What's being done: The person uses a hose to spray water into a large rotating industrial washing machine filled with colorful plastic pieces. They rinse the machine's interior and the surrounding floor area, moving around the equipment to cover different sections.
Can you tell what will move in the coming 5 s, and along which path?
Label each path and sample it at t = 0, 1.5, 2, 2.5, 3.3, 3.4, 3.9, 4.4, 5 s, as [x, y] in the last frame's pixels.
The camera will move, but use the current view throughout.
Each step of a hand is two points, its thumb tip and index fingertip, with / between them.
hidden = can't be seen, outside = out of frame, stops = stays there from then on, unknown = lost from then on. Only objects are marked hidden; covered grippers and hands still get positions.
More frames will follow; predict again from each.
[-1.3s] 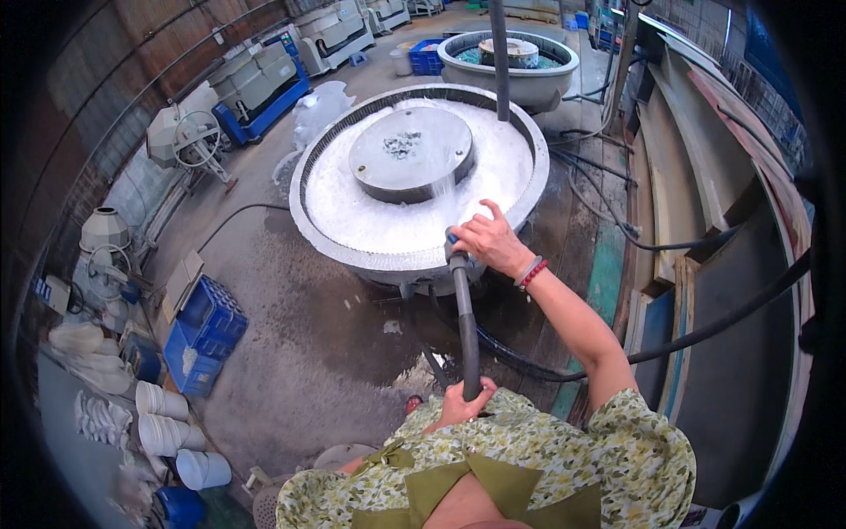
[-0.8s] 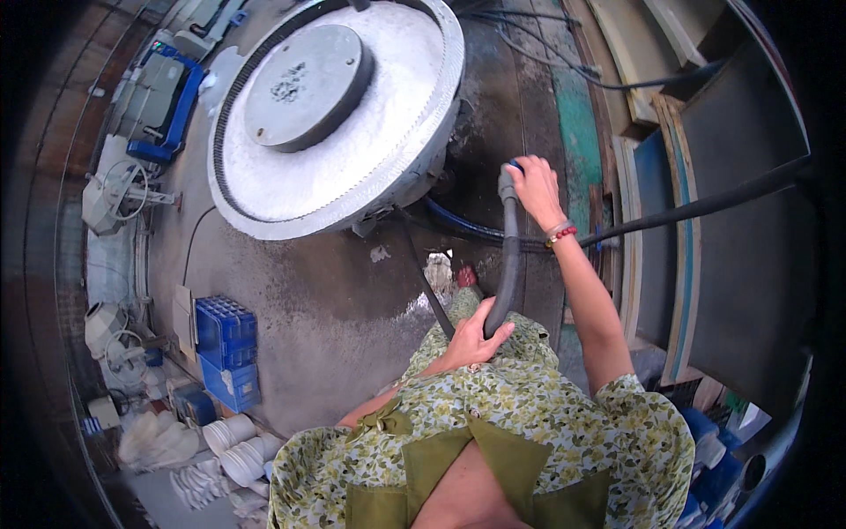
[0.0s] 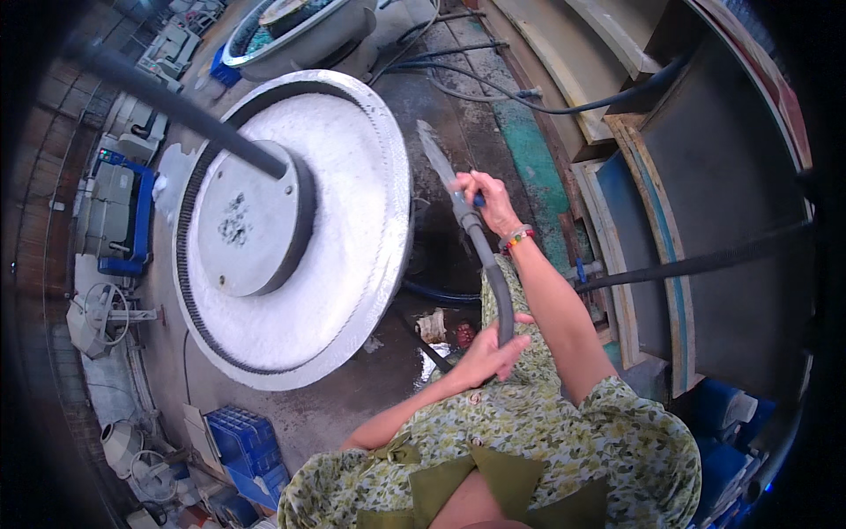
black water hose with blue valve: [500, 291] [435, 133] [435, 125] [448, 108] [434, 108] [430, 110] [434, 137] [477, 264] [408, 471]
left hand: [526, 341]/[529, 324] [456, 137]/[449, 141] [459, 128]/[449, 130] [469, 116]/[461, 116] [454, 112]/[443, 115] [449, 112]/[440, 115] [455, 135]/[443, 143] [493, 272]/[475, 275] [421, 468]/[400, 467]
right hand: [477, 176]/[469, 196] [586, 237]/[583, 242] [585, 229]/[582, 234] [581, 223]/[578, 228] [584, 227]/[580, 232] [584, 226]/[581, 232] [580, 224]/[577, 229] [552, 212]/[551, 218] [493, 295]/[490, 297]

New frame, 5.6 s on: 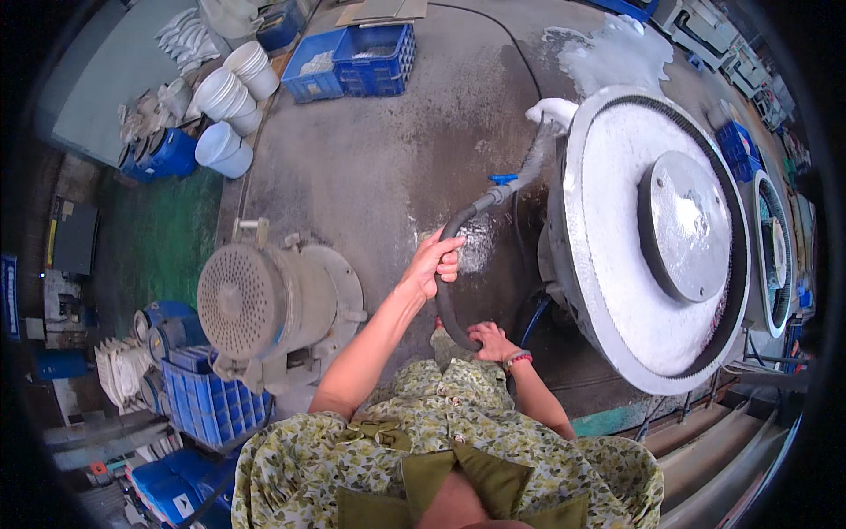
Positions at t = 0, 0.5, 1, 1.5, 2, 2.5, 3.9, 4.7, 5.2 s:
black water hose with blue valve: [449, 233] [445, 168] [428, 120] [468, 86] [487, 78] [473, 48] [505, 11] [517, 16] [526, 29]
left hand: [461, 240]/[459, 229] [451, 171]/[451, 169] [429, 118]/[428, 118] [472, 88]/[471, 88] [488, 76]/[484, 76] [472, 54]/[471, 55] [501, 18]/[502, 20] [515, 24]/[518, 23] [520, 36]/[525, 34]
right hand: [475, 357]/[468, 340] [486, 292]/[492, 292] [452, 218]/[458, 221] [472, 151]/[477, 159] [477, 128]/[485, 138] [474, 80]/[483, 88] [470, 53]/[474, 61] [487, 71]/[490, 78] [491, 95]/[498, 106]

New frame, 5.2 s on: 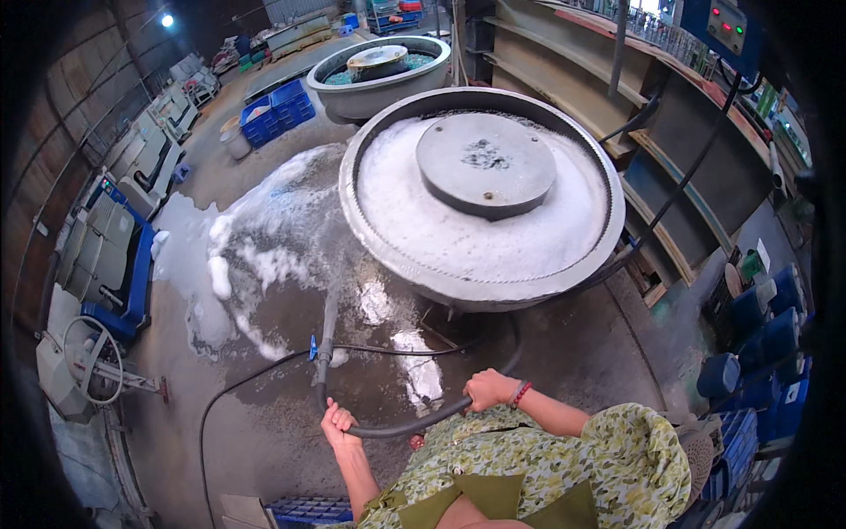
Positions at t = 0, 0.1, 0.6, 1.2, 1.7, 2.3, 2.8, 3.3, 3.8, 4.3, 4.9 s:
black water hose with blue valve: [322, 394] [334, 391] [311, 376] [246, 376] [251, 355] [210, 375] [248, 406] [209, 390] [171, 395] [191, 370] [228, 347]
left hand: [331, 400]/[326, 395] [343, 398]/[339, 391] [327, 377]/[319, 374] [258, 377]/[255, 374] [259, 353]/[256, 351] [221, 370]/[218, 371] [259, 400]/[257, 404] [219, 382]/[216, 385] [178, 389]/[176, 390] [192, 368]/[189, 366] [236, 351]/[234, 348]
right hand: [471, 408]/[475, 396] [486, 402]/[485, 395] [463, 377]/[464, 373] [350, 398]/[361, 390] [363, 369]/[369, 364] [320, 378]/[334, 372] [354, 383]/[362, 376] [302, 374]/[313, 367] [256, 385]/[263, 377] [291, 378]/[294, 370] [306, 410]/[311, 401]

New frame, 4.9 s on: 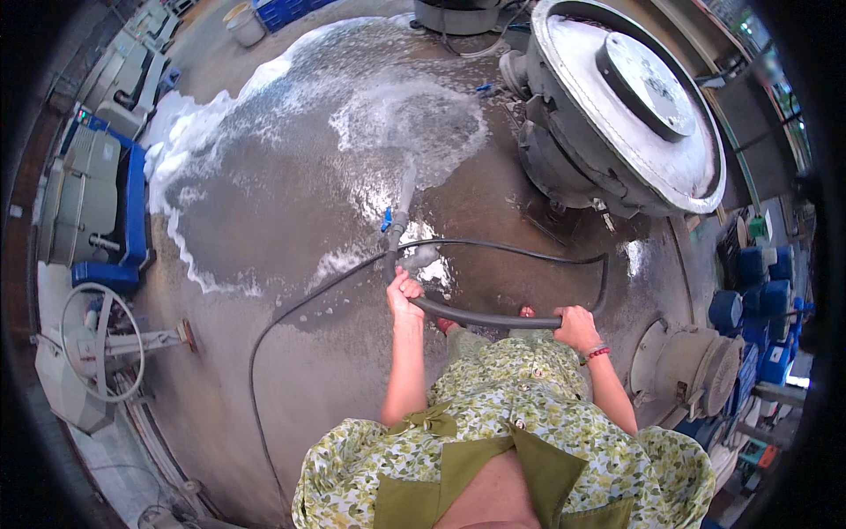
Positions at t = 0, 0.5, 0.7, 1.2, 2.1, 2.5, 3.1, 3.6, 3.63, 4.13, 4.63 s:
black water hose with blue valve: [391, 268] [448, 281] [511, 281] [563, 295] [596, 307] [646, 306] [665, 283] [691, 283] [694, 283] [735, 290] [750, 294]
left hand: [405, 272]/[398, 268] [450, 274]/[446, 275] [498, 272]/[493, 289] [573, 299]/[569, 298] [601, 304]/[600, 309] [649, 298]/[650, 302] [666, 279]/[668, 280] [693, 280]/[691, 280] [696, 280]/[693, 280] [736, 284]/[734, 286] [750, 286]/[748, 289]
right hand: [560, 329]/[556, 317] [596, 319]/[594, 308] [622, 309]/[623, 299] [637, 340]/[641, 327] [658, 360]/[662, 346] [646, 440]/[643, 440] [741, 324]/[740, 321] [745, 281]/[743, 280] [744, 277]/[742, 276] [746, 233]/[744, 233] [735, 228]/[733, 229]

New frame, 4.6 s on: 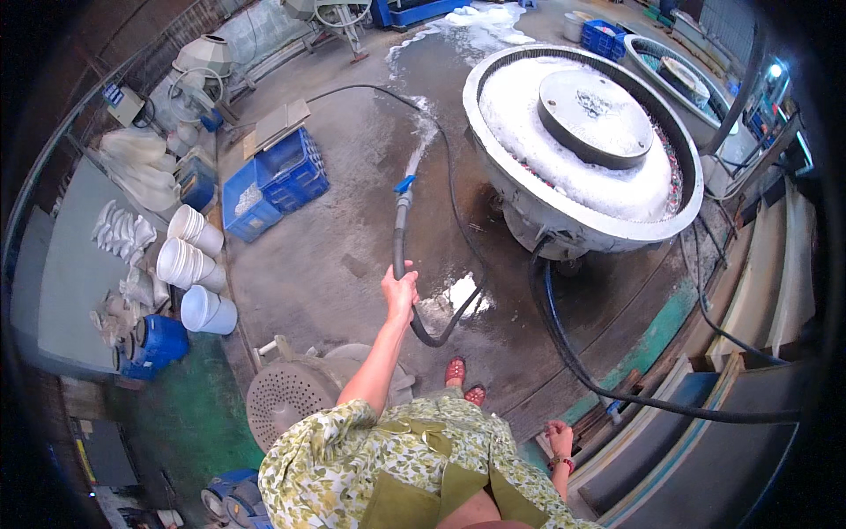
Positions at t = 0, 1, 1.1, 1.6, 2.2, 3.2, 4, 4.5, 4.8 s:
black water hose with blue valve: [398, 254] [426, 273] [433, 273] [558, 268] [520, 252] [602, 331] [565, 319] [538, 268] [537, 272]
left hand: [415, 273]/[409, 264] [440, 309]/[434, 299] [447, 310]/[441, 300] [564, 304]/[559, 296] [533, 288]/[525, 281] [598, 377]/[590, 362] [575, 363]/[569, 356] [543, 318]/[537, 311] [524, 313]/[522, 302]
right hand: [550, 429]/[547, 426] [538, 350]/[534, 342] [542, 353]/[538, 346] [586, 387]/[582, 380] [598, 380]/[593, 375] [632, 233]/[625, 228] [569, 214]/[566, 200] [551, 175]/[552, 173] [574, 186]/[575, 185]

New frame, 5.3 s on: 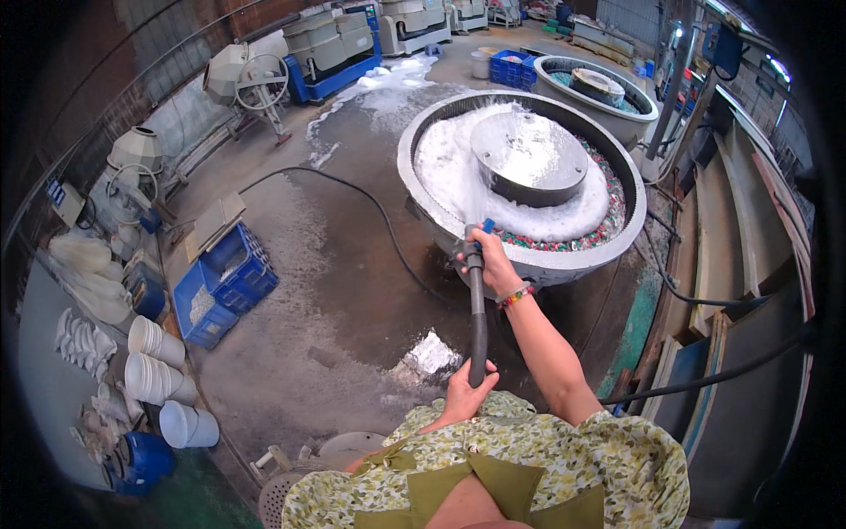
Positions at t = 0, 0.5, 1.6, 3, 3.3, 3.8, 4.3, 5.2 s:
black water hose with blue valve: [478, 331] [568, 347] [500, 339] [531, 339] [494, 340] [491, 335] [463, 337] [456, 336]
left hand: [497, 375]/[491, 370] [573, 389]/[567, 382] [526, 379]/[521, 376] [547, 381]/[544, 372] [521, 380]/[515, 371] [514, 377]/[509, 371] [493, 374]/[488, 370] [480, 379]/[476, 374]
right hand: [470, 235]/[473, 234] [582, 260]/[576, 260] [473, 243]/[472, 237] [531, 261]/[530, 266] [473, 252]/[473, 255] [468, 248]/[470, 250] [437, 253]/[438, 263] [436, 237]/[439, 239]

